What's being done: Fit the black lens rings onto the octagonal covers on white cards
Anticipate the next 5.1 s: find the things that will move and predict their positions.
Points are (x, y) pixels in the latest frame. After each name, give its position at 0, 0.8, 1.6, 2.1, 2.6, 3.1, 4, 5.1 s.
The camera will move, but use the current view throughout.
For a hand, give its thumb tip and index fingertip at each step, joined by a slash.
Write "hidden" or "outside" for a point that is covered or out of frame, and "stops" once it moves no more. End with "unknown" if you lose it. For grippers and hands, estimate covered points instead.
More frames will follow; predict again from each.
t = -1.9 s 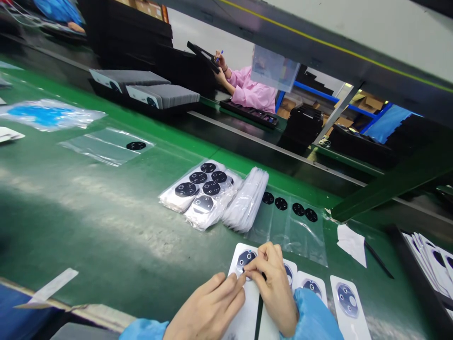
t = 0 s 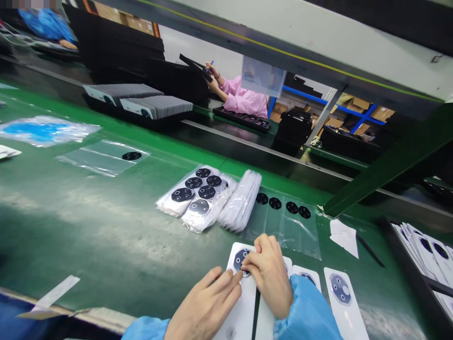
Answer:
left hand: (235, 290)/(238, 292) (237, 291)/(238, 295) (232, 276)/(237, 279) (233, 279)/(237, 277) (230, 277)/(236, 278) stops
right hand: (249, 262)/(245, 272) (271, 238)/(265, 241) (282, 234)/(278, 251) (272, 238)/(272, 239) (266, 241)/(262, 240) (250, 253)/(245, 260) (248, 253)/(240, 261) (248, 250)/(241, 260)

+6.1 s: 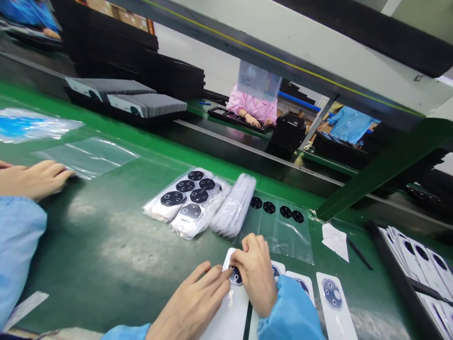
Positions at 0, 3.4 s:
left hand: (221, 285)/(228, 291) outside
right hand: (239, 257)/(236, 268) (343, 280)/(345, 290)

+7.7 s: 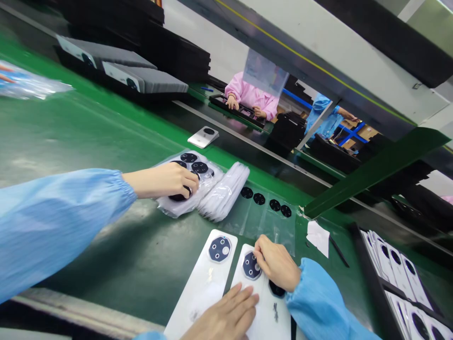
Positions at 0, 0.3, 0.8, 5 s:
blue-tinted protective film: (252, 265) (251, 263) (246, 251) hidden
left hand: (250, 330)/(259, 309) (251, 338)/(259, 315) (232, 333)/(237, 307) unknown
right hand: (257, 251)/(256, 257) (259, 272)/(258, 278) (244, 231)/(240, 238) unknown

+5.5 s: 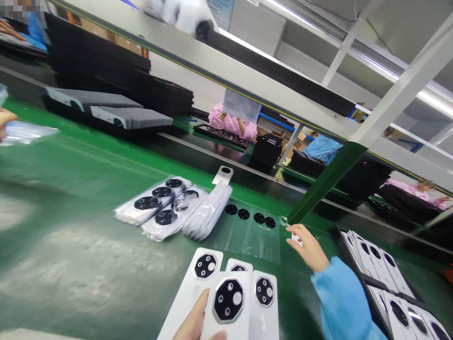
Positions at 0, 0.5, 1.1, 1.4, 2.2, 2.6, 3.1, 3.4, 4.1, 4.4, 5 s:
white card with octagonal camera cover: hidden (216, 315) (216, 313) (216, 313) (210, 312) (209, 313) (208, 313) (192, 302) (178, 286) (179, 286) (198, 293)
black lens ring: (270, 223) (272, 223) (272, 223) (272, 223) (273, 223) (273, 221) (276, 217) (276, 221) (253, 247) (232, 256) (206, 273)
right hand: (289, 239)/(285, 232) (269, 221)/(270, 218) (271, 221)/(272, 219) (271, 221)/(272, 219) (271, 223)/(273, 220) (273, 221)/(274, 220) (273, 221)/(276, 216) (274, 225)/(276, 217) (254, 255)/(250, 237) (234, 265)/(230, 246) (214, 285)/(203, 261)

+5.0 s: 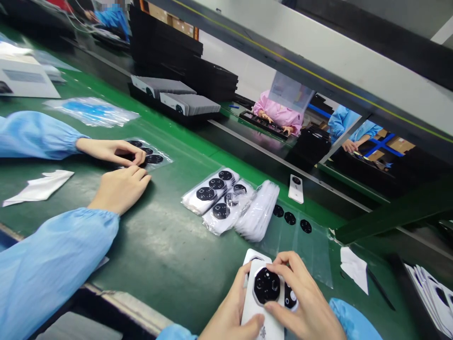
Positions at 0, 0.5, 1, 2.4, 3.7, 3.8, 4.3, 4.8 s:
white card with octagonal camera cover: (263, 307) (265, 310) (265, 311) (263, 317) (263, 317) (263, 317) (264, 316) (269, 320)
left hand: (270, 315)/(264, 264) (271, 317)/(264, 266) (270, 317)/(262, 266) (259, 280)/(263, 272) (261, 281)/(262, 274) (261, 282)/(262, 275) (264, 279)/(265, 275) (285, 307)/(277, 278)
right hand: (276, 300)/(267, 273) (273, 302)/(270, 278) (277, 302)/(270, 279) (275, 306)/(267, 284) (278, 297)/(273, 280) (279, 297)/(275, 279) (291, 285)/(284, 274) (291, 292)/(287, 306)

